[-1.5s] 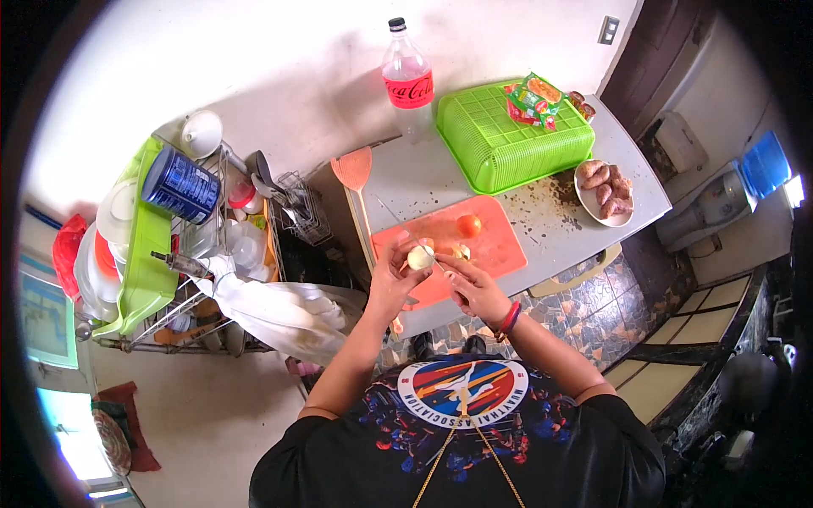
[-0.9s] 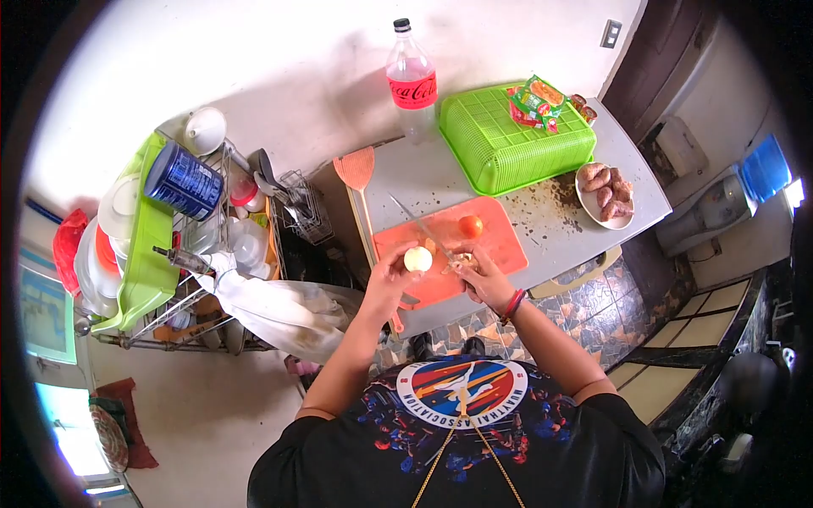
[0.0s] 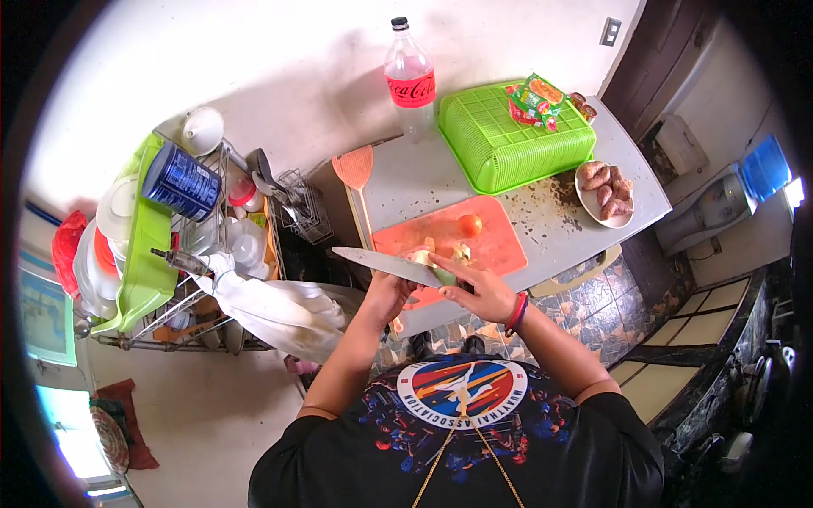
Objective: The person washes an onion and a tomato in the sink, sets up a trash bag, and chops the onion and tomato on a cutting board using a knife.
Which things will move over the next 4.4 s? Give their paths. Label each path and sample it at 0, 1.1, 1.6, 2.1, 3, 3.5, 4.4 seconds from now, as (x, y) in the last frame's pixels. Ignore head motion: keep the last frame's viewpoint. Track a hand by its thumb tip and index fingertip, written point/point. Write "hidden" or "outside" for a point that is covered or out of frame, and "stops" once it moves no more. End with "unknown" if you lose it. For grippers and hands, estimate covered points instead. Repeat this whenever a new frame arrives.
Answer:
peeled white onion: (419, 259) (418, 274) (419, 264) (421, 265) (409, 255) (416, 255) (390, 256)
kitchen knife with black handle: (404, 268) (425, 229) (412, 245) (414, 249) (449, 238) (451, 236) (467, 257)
left hand: (407, 256)/(423, 249) (404, 266)/(428, 253) (421, 272)/(427, 255) (424, 275)/(426, 254) (393, 260)/(404, 240) (419, 264)/(414, 249) (396, 266)/(380, 251)
right hand: (447, 293)/(434, 254) (461, 264)/(449, 250) (455, 277)/(437, 261) (451, 283)/(436, 261) (469, 257)/(457, 246) (473, 258)/(462, 254) (479, 272)/(474, 271)

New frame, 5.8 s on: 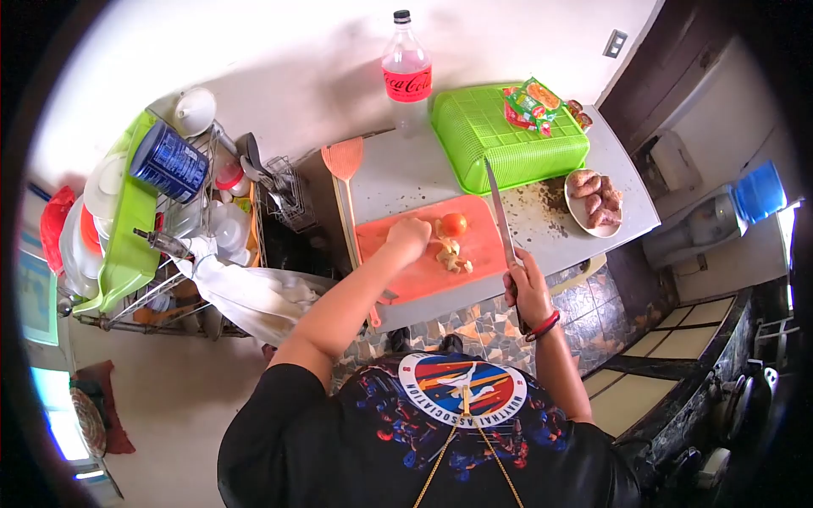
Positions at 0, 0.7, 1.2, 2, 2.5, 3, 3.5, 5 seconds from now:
kitchen knife with black handle: (503, 229) (530, 232) (534, 237) (521, 250) (448, 276) (318, 400) (283, 404) (479, 222)
bunch of onion peels: (451, 258) (451, 258) (457, 258) (459, 261) (415, 327) (304, 462) (274, 449) hidden
left hand: (415, 240)/(417, 239) (428, 234)/(432, 230) (467, 265)/(451, 243) (461, 268)/(464, 258) (415, 337)/(422, 325) (303, 463)/(303, 461) (271, 455)/(272, 449) (381, 249)/(377, 250)
right hand: (514, 268)/(509, 252) (544, 269)/(538, 254) (551, 276)/(544, 261) (541, 285)/(532, 272) (476, 311)/(463, 300) (333, 424)/(327, 416) (306, 436)/(304, 422) (491, 259)/(497, 246)

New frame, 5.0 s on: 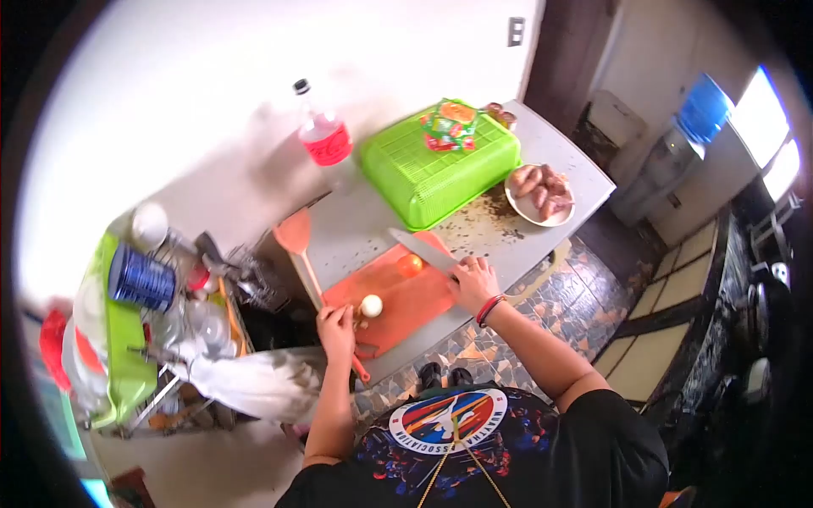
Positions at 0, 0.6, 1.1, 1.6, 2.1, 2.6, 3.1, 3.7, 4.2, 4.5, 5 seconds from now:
kitchen knife with black handle: (432, 255) (450, 270) hidden hidden hidden hidden hidden hidden hidden hidden hidden
roll of black trash bags: hidden hidden hidden hidden hidden hidden hidden hidden hidden (781, 187) (772, 213)
left hand: (348, 309)/(345, 311) (382, 265)/(375, 251) (609, 183)/(609, 182) (685, 154)/(695, 139) (729, 168)/(733, 154) unknown
right hand: (452, 286)/(453, 272) (582, 289)/(586, 277) (690, 262)/(692, 254) (757, 206)/(757, 203) unknown

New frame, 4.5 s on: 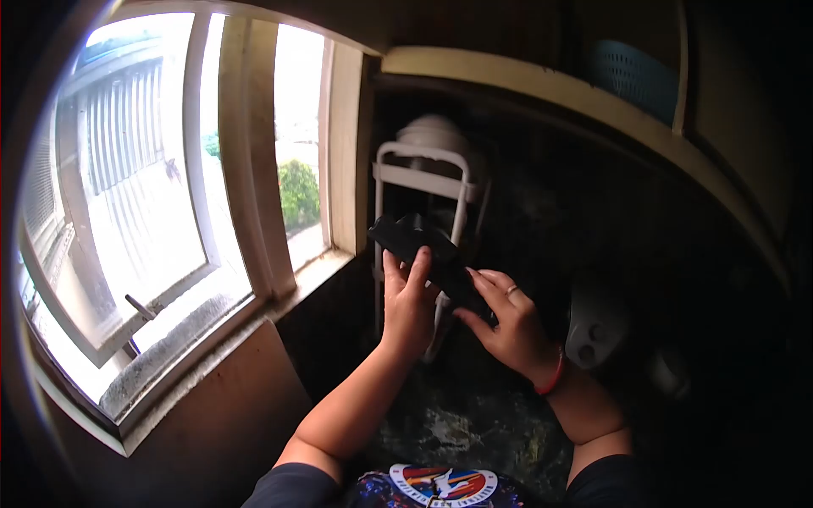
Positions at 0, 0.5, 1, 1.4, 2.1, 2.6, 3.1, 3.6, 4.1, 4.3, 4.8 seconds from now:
roll of black trash bags: (429, 262) (507, 372) (501, 407) (530, 413) (455, 402) (403, 380) (388, 371) (376, 344) (431, 210) (610, 253) (642, 298)
single black trash bag: hidden hidden (621, 366) (587, 446) (576, 409) (558, 400) (558, 394) (574, 385) (604, 395) (624, 453) (655, 442)
left hand: (420, 255)/(412, 235) (491, 335)/(530, 333) (514, 385)/(516, 374) (545, 407)/(558, 376) (471, 397)/(474, 379) (408, 370)/(417, 352) (405, 335)/(402, 339) (391, 297)/(390, 303) (458, 144)/(442, 151) (624, 215)/(599, 201) (662, 273)/(640, 262)
right hand: (467, 315)/(476, 271) (568, 304)/(571, 297) (705, 306)/(707, 289) (588, 413)/(594, 376) (660, 360)/(656, 367) (668, 362)/(666, 372) (670, 360)/(669, 370) (685, 375)/(681, 385) (674, 436)/(677, 440) (664, 479)/(669, 478) (668, 475)/(672, 477)

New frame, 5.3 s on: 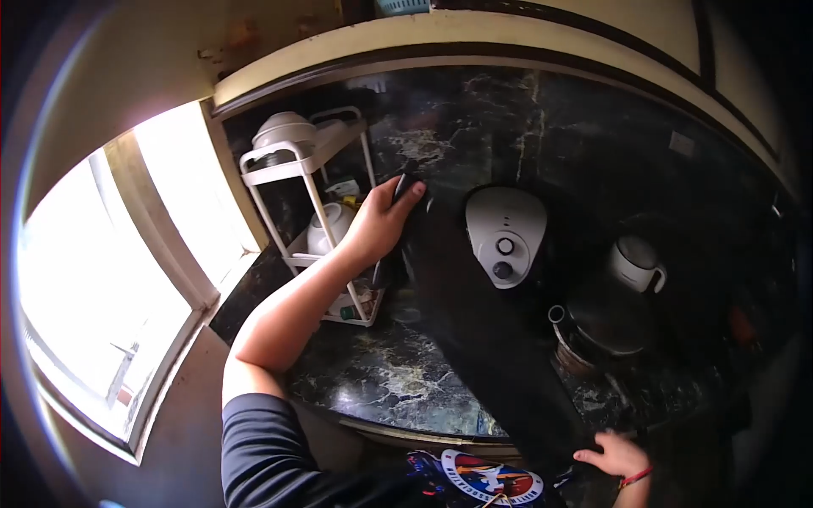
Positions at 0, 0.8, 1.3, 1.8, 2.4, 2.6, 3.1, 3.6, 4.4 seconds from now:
roll of black trash bags: (399, 216) (428, 283) (461, 348) (452, 379) (441, 391) (442, 393) (430, 387) (408, 355) (411, 344)
single black trash bag: (489, 349) (468, 394) (485, 431) (503, 402) (492, 413) (486, 416) (480, 410) (452, 402) (479, 391)
left hand: (424, 184)/(422, 198) (442, 247)/(436, 247) (472, 302)/(458, 304) (474, 347)/(465, 350) (460, 350)/(466, 366) (459, 362)/(466, 375) (440, 366)/(442, 369) (415, 347)/(417, 353) (417, 338)/(410, 347)
right hand: (579, 447)/(593, 433) (440, 299)/(447, 304) (482, 317)/(480, 318) (512, 370)/(513, 376) (499, 397)/(505, 400) (502, 413)/(506, 400) (488, 414)/(488, 406) (442, 395)/(447, 407) (505, 390)/(504, 394)

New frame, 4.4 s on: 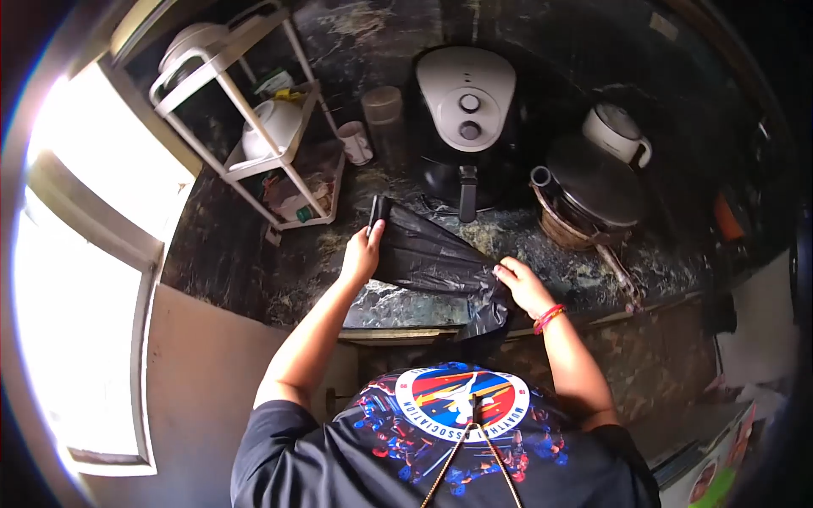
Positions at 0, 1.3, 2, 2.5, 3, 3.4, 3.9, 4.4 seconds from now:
roll of black trash bags: (377, 231) (528, 299) (482, 295) (451, 285) (412, 273) (412, 290) (433, 300) (416, 254)
single black trash bag: (464, 273) (574, 371) (542, 366) (512, 331) (496, 306) (487, 305) (501, 314) (551, 303)
left hand: (382, 222)/(377, 235) (525, 297)/(516, 281) (505, 267)/(509, 279) (474, 238)/(494, 255) (434, 237)/(447, 242) (432, 261)/(460, 242) (478, 292)/(471, 295) (408, 221)/(420, 236)
right hand: (494, 269)/(493, 273) (549, 327)/(547, 324) (587, 368)/(579, 385) (527, 330)/(531, 319) (518, 288)/(515, 289) (497, 280)/(497, 287) (482, 286)/(494, 297) (613, 245)/(598, 273)

